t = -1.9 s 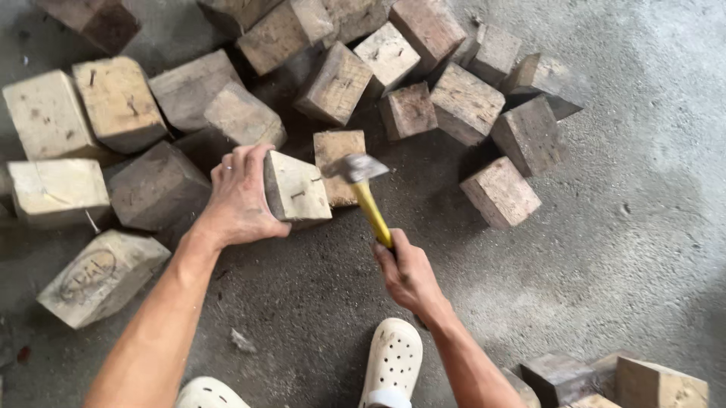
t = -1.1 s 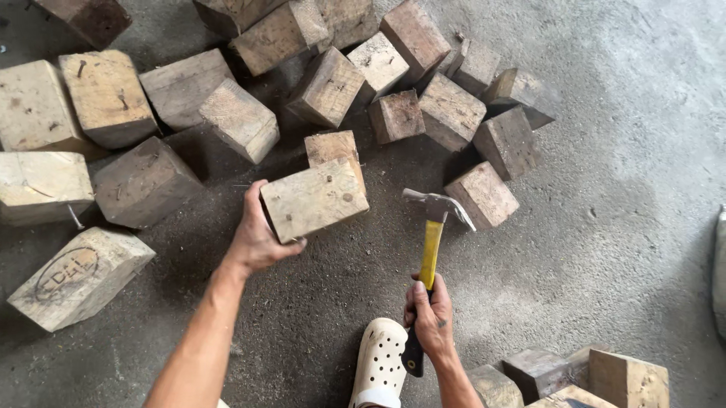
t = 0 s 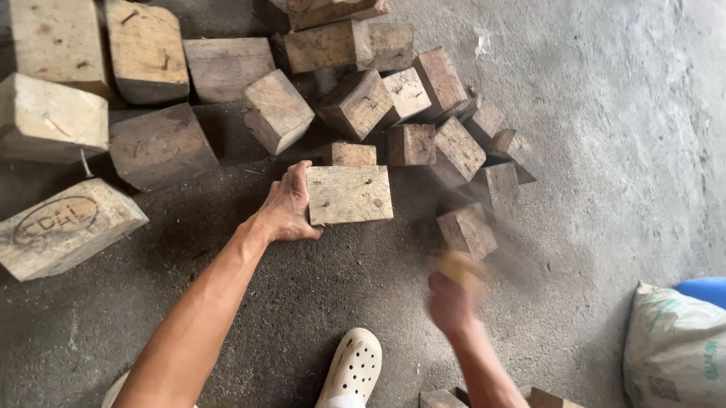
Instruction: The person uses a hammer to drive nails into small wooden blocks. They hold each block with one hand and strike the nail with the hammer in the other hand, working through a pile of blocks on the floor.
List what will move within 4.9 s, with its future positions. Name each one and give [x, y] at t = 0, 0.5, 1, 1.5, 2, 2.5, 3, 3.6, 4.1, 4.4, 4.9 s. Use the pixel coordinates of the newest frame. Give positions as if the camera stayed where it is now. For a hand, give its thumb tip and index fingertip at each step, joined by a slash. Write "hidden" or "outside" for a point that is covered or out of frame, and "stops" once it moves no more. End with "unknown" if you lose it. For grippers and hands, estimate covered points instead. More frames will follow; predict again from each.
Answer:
claw hammer with yellow and black handle: [459, 255] [587, 312] [580, 229] [452, 254] [399, 246] [483, 265] [639, 300] [421, 242] [405, 288] [390, 274] [386, 298]
pale wooden block with nails: [348, 194] [351, 197] [353, 200] [353, 198] [354, 194] [353, 191] [349, 193] [350, 193] [343, 189] [337, 184] [320, 193]
left hand: [319, 240]/[309, 160] [323, 245]/[312, 165] [325, 246]/[313, 168] [327, 244]/[312, 165] [329, 237]/[314, 164] [330, 238]/[311, 165] [328, 237]/[306, 169] [332, 236]/[308, 170] [310, 219]/[307, 144] [301, 206]/[281, 177] [313, 200]/[306, 198]
right hand: [421, 252]/[424, 254] [594, 318]/[569, 299] [487, 259]/[475, 252] [445, 270]/[445, 273] [403, 277]/[404, 271] [440, 262]/[443, 262] [472, 262]/[469, 256] [397, 272]/[403, 271] [383, 313]/[385, 312] [373, 303]/[375, 304] [368, 324]/[369, 324]

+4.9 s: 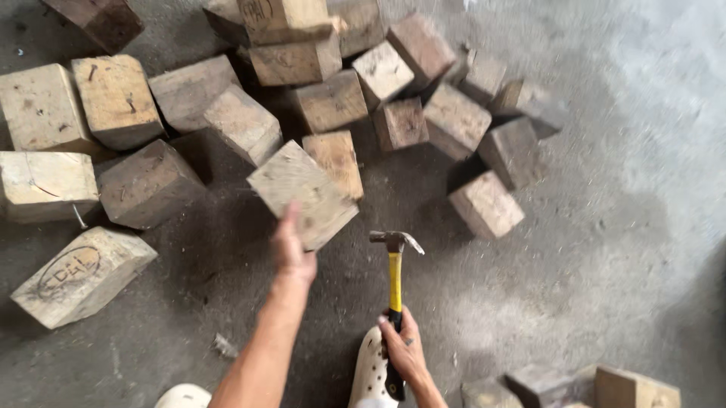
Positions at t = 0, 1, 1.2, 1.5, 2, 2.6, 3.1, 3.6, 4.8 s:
claw hammer with yellow and black handle: [395, 289] [390, 304] [403, 280] [379, 225] [452, 201] [441, 187] [397, 220] hidden [382, 327]
pale wooden block with nails: [303, 195] [311, 191] [314, 189] [312, 184] [318, 179] [322, 183] [324, 185] [323, 180] [309, 186]
left hand: [291, 205]/[297, 201] [306, 178]/[293, 178] [309, 172]/[292, 178] [275, 159]/[274, 166] [280, 166]/[266, 168] [287, 170]/[266, 171] [288, 168]/[265, 170] [292, 173]/[272, 174] [269, 202]/[311, 214]
right hand: [378, 317]/[381, 317] [375, 326]/[377, 328] [393, 308]/[389, 302] [385, 258]/[391, 259] [433, 252]/[423, 239] [417, 228]/[413, 225] [381, 252]/[385, 253] [376, 250]/[379, 254] [371, 367]/[376, 368]

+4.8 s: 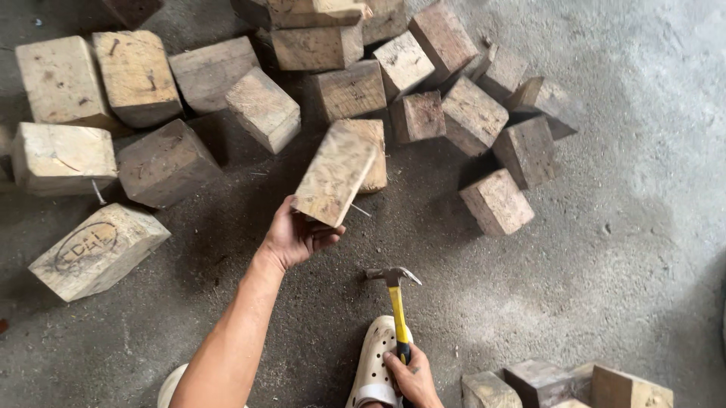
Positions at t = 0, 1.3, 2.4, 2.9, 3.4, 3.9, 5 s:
claw hammer with yellow and black handle: [398, 316] [405, 323] [407, 322] [506, 179] outside outside [465, 182]
pale wooden block with nails: [336, 175] [315, 196] [371, 164] [373, 158] [377, 158] stops
left hand: [297, 189]/[336, 203] [294, 213]/[340, 174] [342, 211]/[334, 136] [353, 207]/[335, 137] [355, 206]/[339, 138] [356, 206]/[339, 137] [364, 208]/[342, 138]
right hand: [386, 354]/[390, 355] [391, 356]/[396, 361] [400, 353]/[399, 350] [459, 229]/[461, 221] [580, 240]/[565, 225] [650, 244]/[621, 227] [466, 221]/[468, 219]

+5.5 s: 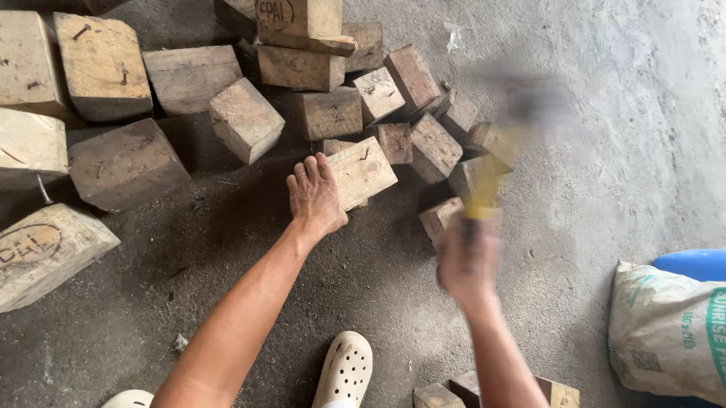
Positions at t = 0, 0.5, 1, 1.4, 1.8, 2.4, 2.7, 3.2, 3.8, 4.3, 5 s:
claw hammer with yellow and black handle: [485, 187] [412, 271] [436, 262] [342, 247] [336, 262] [413, 223] [345, 258] [349, 274] [405, 253] [450, 247] [337, 270]
pale wooden block with nails: [354, 175] [288, 209] [269, 222] [272, 224] [268, 223] [284, 228] [287, 230] [297, 231] [293, 238] [294, 238] [290, 233]
left hand: [331, 219]/[317, 155] [268, 245]/[272, 166] [277, 255]/[259, 185] [279, 258]/[261, 190] [273, 264]/[245, 190] [287, 261]/[257, 207] [290, 256]/[267, 203] [281, 280]/[260, 213] [276, 287]/[256, 220] [272, 284]/[256, 220] [280, 282]/[257, 217]
right hand: [456, 227]/[455, 223] [395, 288]/[395, 283] [384, 261]/[377, 264] [329, 264]/[331, 268] [334, 279]/[337, 283] [411, 237]/[402, 245] [342, 275]/[337, 282] [356, 279]/[348, 288] [402, 262]/[392, 270] [430, 256]/[420, 264] [327, 282]/[329, 288]

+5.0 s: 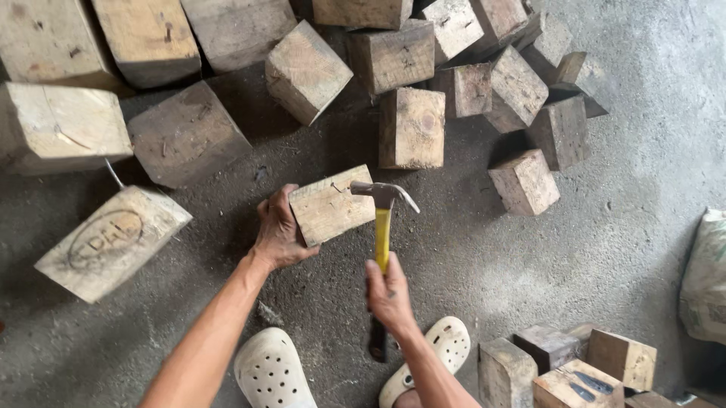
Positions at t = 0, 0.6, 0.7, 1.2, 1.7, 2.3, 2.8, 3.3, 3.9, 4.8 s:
claw hammer with yellow and black handle: [382, 249] [438, 261] [503, 301] [403, 253] [387, 246] [385, 258] [423, 239] [426, 249] [428, 260] [370, 284]
pale wooden block with nails: [332, 206] [308, 196] [307, 199] [301, 200] [299, 197] [286, 195] [317, 175] [351, 193] [548, 319] [548, 319]
left hand: [321, 253]/[298, 191] [302, 234]/[304, 153] [301, 233]/[298, 152] [307, 234]/[302, 156] [312, 242]/[269, 167] [238, 216]/[268, 198] [320, 228]/[271, 177] [331, 238]/[302, 174] [331, 215]/[288, 180] [255, 307]/[245, 280]
right hand: [373, 263]/[374, 267] [422, 287]/[412, 271] [437, 299]/[426, 278] [369, 247]/[365, 247] [380, 258]/[377, 268] [373, 266]/[378, 273] [408, 256]/[406, 251] [515, 281]/[510, 271] [413, 270]/[415, 275] [353, 304]/[361, 299]

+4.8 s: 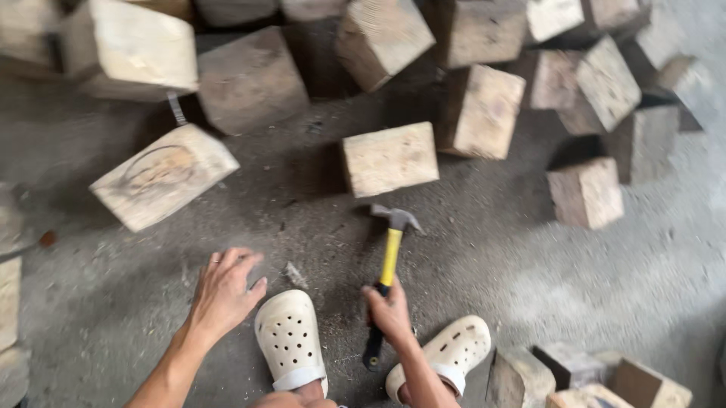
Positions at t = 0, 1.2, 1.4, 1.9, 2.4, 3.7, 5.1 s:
claw hammer with yellow and black handle: [388, 270] [357, 251] [364, 274] [374, 271] [380, 281] [379, 272] [386, 264]
tan wooden block with a knot: [481, 111] [481, 111] [481, 111] [480, 99] [429, 166] [353, 163] [372, 48]
left hand: [269, 278]/[262, 250] [443, 292]/[459, 258] [393, 238]/[393, 205] [497, 158]/[491, 87] [428, 211]/[445, 185] [352, 209]/[330, 166] [358, 125]/[297, 8]
right hand: [368, 287]/[377, 283] [353, 295]/[353, 291] [356, 303]/[366, 296] [364, 294]/[373, 291] [366, 297]/[374, 296] [365, 299]/[373, 297] [373, 291]/[378, 289]

